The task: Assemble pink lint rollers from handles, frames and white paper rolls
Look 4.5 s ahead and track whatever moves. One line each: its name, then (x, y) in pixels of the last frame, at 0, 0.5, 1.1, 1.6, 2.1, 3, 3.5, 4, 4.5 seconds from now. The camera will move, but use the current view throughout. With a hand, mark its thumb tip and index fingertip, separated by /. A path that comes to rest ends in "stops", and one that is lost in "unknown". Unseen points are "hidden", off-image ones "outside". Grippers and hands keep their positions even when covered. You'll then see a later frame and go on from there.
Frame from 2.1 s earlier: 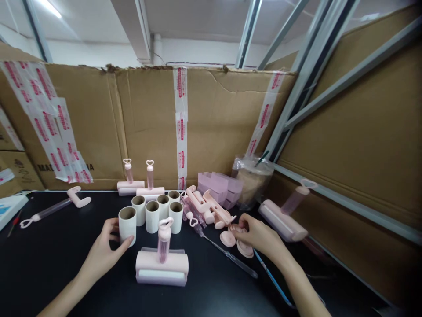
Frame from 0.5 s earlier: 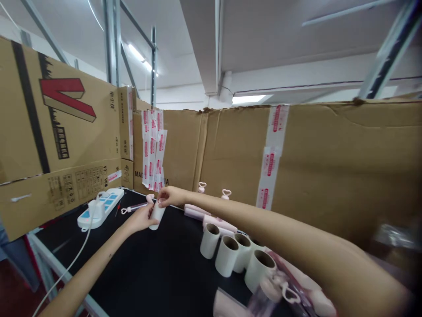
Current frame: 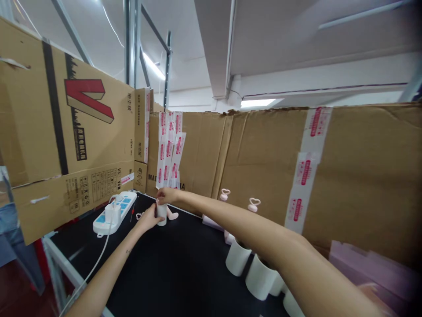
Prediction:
translucent purple cover: hidden hidden (416, 285) (399, 259) (262, 241) (172, 230) stops
pink roller frame: outside outside outside outside outside outside outside (234, 267) outside
clear purple handle with heart loop: outside outside outside outside outside outside outside (232, 239) (271, 288)
translucent purple cover: outside outside outside outside outside outside outside outside (420, 292)
white paper roll: outside outside outside outside outside outside outside (265, 296) outside
left hand: (162, 212)/(161, 207) (160, 224)/(154, 200) (177, 227)/(168, 203) (289, 273)/(261, 217) unknown
right hand: (156, 201)/(155, 198) (186, 193)/(186, 184) outside outside outside outside outside unknown

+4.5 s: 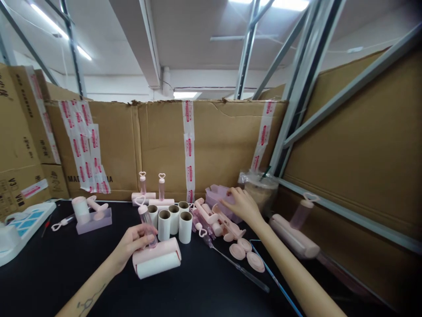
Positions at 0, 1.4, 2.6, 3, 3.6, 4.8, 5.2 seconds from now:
pink roller frame: (156, 251) (174, 264) hidden hidden (187, 301) (173, 259) hidden
clear purple handle with heart loop: (147, 226) (159, 292) hidden hidden hidden (164, 285) (164, 285)
white paper roll: (159, 264) (177, 246) (173, 295) (175, 300) (166, 290) (156, 233) (165, 249)
pink round end cap: hidden hidden hidden hidden hidden (161, 231) (182, 252)
left hand: (154, 236)/(157, 233) (166, 241)/(165, 234) outside/(175, 307) outside/(178, 315) (179, 285)/(178, 283) (154, 239)/(157, 222) (170, 257)/(178, 241)
right hand: (222, 198)/(228, 196) (190, 235)/(185, 231) (186, 310)/(185, 286) unknown

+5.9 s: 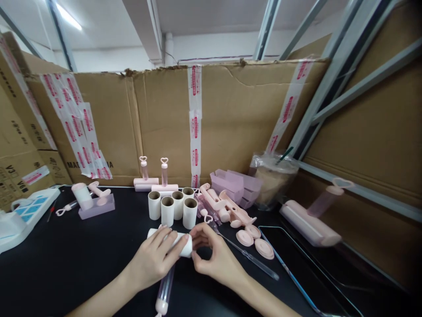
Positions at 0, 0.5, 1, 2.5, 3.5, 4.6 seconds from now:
white paper roll: (170, 241) (169, 246) (170, 247) (178, 235) (151, 212) (139, 211)
pink round end cap: (191, 246) (190, 250) (191, 252) (199, 240) (225, 222) (262, 243)
left hand: (175, 246)/(186, 237) (174, 251)/(186, 241) (175, 254)/(186, 244) (161, 230)/(165, 222) (143, 211)/(138, 200) (182, 292)/(160, 272)
right hand: (196, 255)/(192, 240) (196, 259)/(191, 244) (196, 261)/(192, 246) (198, 241)/(195, 229) (229, 228)/(232, 225) (259, 240)/(265, 241)

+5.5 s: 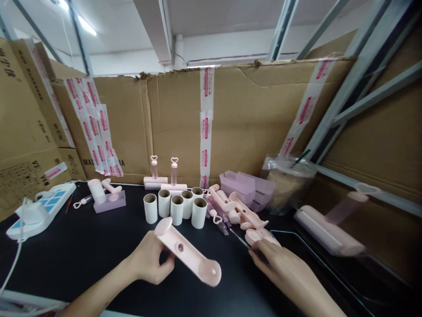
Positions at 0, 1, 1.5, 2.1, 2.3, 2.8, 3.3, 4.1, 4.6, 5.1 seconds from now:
pink roller frame: (188, 253) (193, 261) (194, 264) (191, 266) (191, 259) (192, 264) (190, 245) (229, 186) (228, 192) (241, 202)
clear purple handle with heart loop: (165, 253) (173, 255) (173, 257) (171, 256) (171, 253) (172, 256) (169, 248) (172, 248) (218, 221) (221, 218)
silver screwdriver: (254, 250) (234, 240) (234, 245) (221, 244) (228, 244) (223, 244) (243, 245) hidden hidden (250, 193)
left hand: (171, 255)/(176, 250) (187, 268)/(187, 261) (189, 268)/(189, 264) (185, 269)/(184, 266) (184, 265)/(183, 260) (187, 272)/(186, 265) (186, 256)/(186, 243) (181, 256)/(193, 257) (231, 217)/(233, 219) (227, 215)/(227, 209)
right hand: (253, 251)/(255, 254) (225, 238)/(218, 239) (222, 242)/(216, 242) (217, 239)/(211, 244) (219, 242)/(214, 242) (215, 240)/(211, 246) (228, 243)/(221, 235) (233, 196)/(236, 198) (231, 195)/(235, 198) (249, 194)/(250, 199)

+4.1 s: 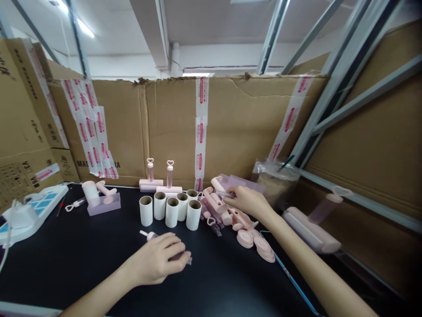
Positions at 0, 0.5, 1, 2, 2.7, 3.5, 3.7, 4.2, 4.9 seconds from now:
pink roller frame: (222, 188) (221, 194) (231, 202) (222, 196) stops
clear purple handle with heart loop: (168, 247) (211, 219) (213, 218) hidden hidden hidden hidden hidden hidden
silver screwdriver: hidden hidden (242, 195) (243, 251) (251, 254) stops
pink roller frame with heart handle: (169, 188) (169, 188) (169, 188) (170, 186) (185, 179) (195, 229) (188, 237) (188, 268) (180, 261)
translucent purple cover: hidden hidden hidden hidden (187, 196) (202, 219) (198, 225) (207, 272) (235, 262)
white paper roll: hidden hidden hidden hidden (186, 192) (200, 221) (196, 227) (204, 272) (195, 266)
left hand: (176, 257)/(187, 257) (223, 217)/(225, 219) (220, 217)/(220, 210) (177, 172)/(174, 169) (192, 145)/(185, 143) (164, 207)/(178, 215) (187, 233)/(191, 245) (192, 274)/(189, 282) (181, 268)/(178, 272)
right hand: (226, 198)/(228, 200) (223, 197)/(227, 199) (240, 196)/(241, 201) (245, 251)/(240, 236) (229, 230)/(230, 198) (223, 241)/(212, 226) (222, 244)/(203, 239) (214, 262)/(205, 222) (239, 236)/(224, 220)

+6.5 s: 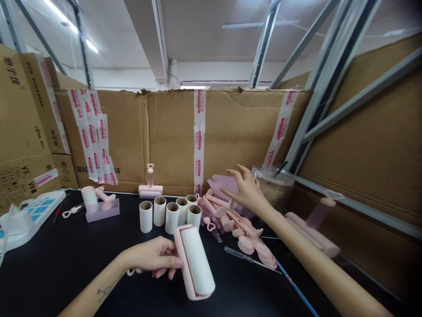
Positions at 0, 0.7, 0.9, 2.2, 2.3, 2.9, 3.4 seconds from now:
pink roller frame with heart handle: (184, 263) (186, 244) (192, 244) (187, 275) (188, 274) (191, 274) (181, 267)
white paper roll: (198, 261) (190, 231) (193, 229) (185, 255) (186, 251) (186, 251) (178, 228)
left hand: (185, 261)/(185, 267) (191, 249)/(193, 255) (174, 251)/(185, 251) (189, 261)/(190, 246) (190, 259)/(191, 244) (192, 258)/(190, 240) (182, 236)/(177, 218)
right hand: (224, 188)/(227, 174) (211, 239)/(208, 228) (212, 235)/(211, 232) (205, 261)/(208, 253) (204, 259)/(207, 251) (204, 254)/(209, 248) (197, 249)/(200, 247)

